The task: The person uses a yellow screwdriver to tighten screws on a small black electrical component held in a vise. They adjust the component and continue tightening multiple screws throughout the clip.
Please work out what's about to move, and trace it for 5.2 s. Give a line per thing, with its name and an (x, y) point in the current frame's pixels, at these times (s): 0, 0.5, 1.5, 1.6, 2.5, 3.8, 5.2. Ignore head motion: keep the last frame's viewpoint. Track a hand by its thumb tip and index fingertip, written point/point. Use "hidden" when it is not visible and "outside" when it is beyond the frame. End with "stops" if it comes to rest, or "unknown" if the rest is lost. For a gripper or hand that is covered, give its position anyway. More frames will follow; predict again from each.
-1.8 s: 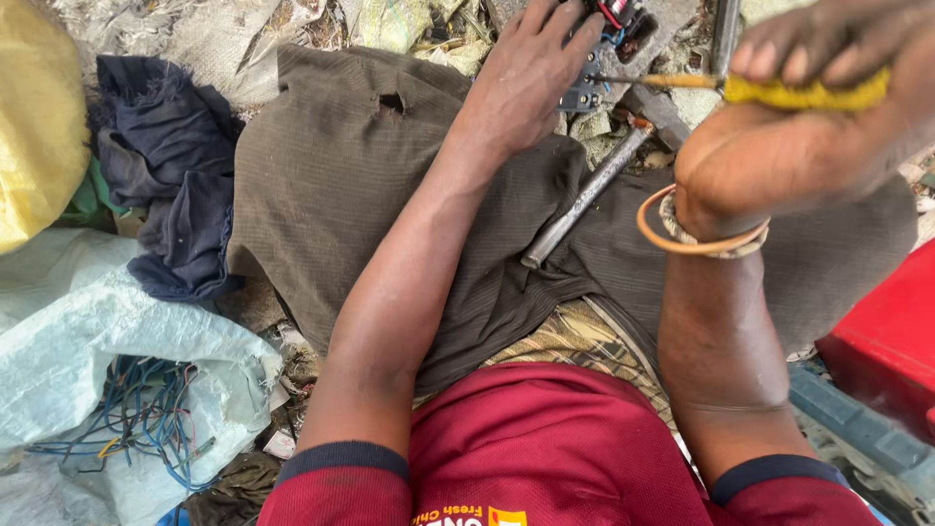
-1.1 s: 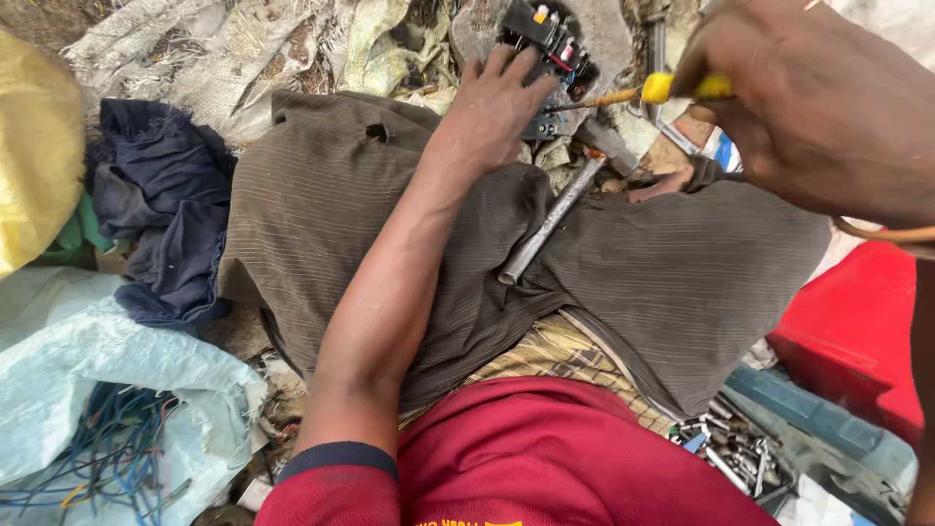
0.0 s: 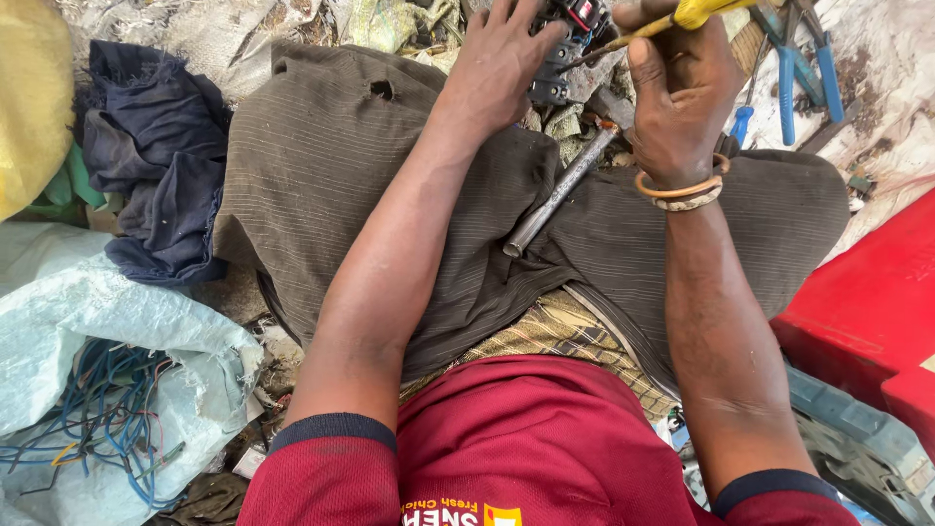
yellow-handled screwdriver: (681, 18) (696, 54) (670, 79) (667, 82) (693, 61) (694, 55) (666, 64)
black ribbed terminal block: (552, 70) (555, 49) (560, 68) (560, 66) (558, 63) (556, 62) (566, 66)
black contactor base with red label: (581, 18) (587, 29) (580, 10) outside (578, 6) (588, 21) hidden
left hand: (517, 74)/(560, 23) (516, 92)/(568, 76) (521, 75)/(555, 14) (518, 73)/(552, 19) (517, 66)/(556, 21) (537, 92)/(564, 11) (541, 94)/(560, 26)
right hand: (641, 31)/(656, 3) (643, 68)/(665, 50) (872, 24)/(777, 53) (852, 54)/(761, 63) (695, 84)/(740, 50) (620, 57)/(650, 47) (614, 78)/(634, 53)

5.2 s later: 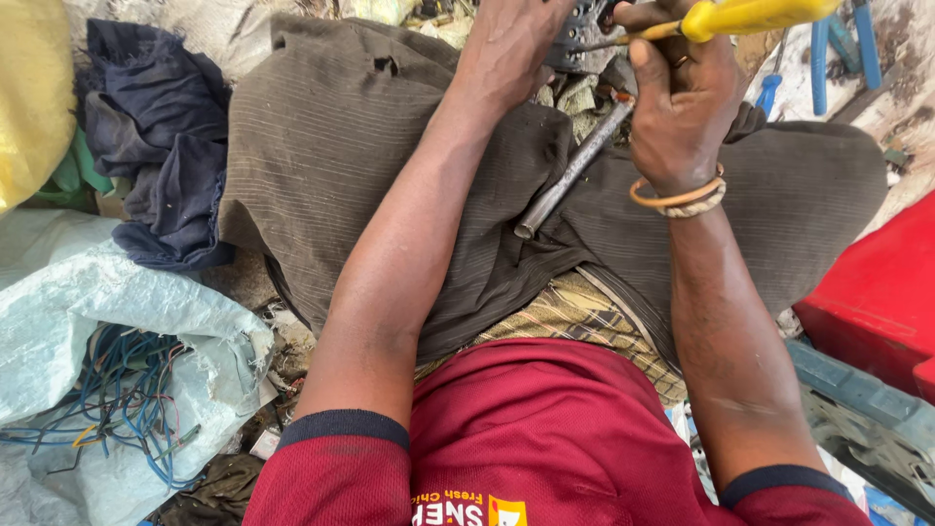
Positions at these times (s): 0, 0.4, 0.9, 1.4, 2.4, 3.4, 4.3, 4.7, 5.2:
yellow-handled screwdriver: (690, 25) (683, 20) (573, 204) (553, 214) stops
black ribbed terminal block: (580, 35) (578, 35) (567, 30) (544, 15) outside (554, 12) (592, 116) (576, 89) (569, 96)
left hand: (553, 67)/outside (550, 65)/(565, 2) (546, 60)/outside (534, 74)/outside (565, 62)/outside (535, 67)/outside (579, 77)/(594, 93) (561, 40)/(547, 59) (563, 51)/(565, 55)
right hand: (632, 43)/(653, 14) (605, 41)/(633, 12) (595, 193)/(564, 181) (559, 75)/(584, 23) (628, 75)/(617, 70) (633, 55)/(632, 50) (663, 57)/(592, 59) (652, 56)/(601, 62) (652, 65)/(571, 66)

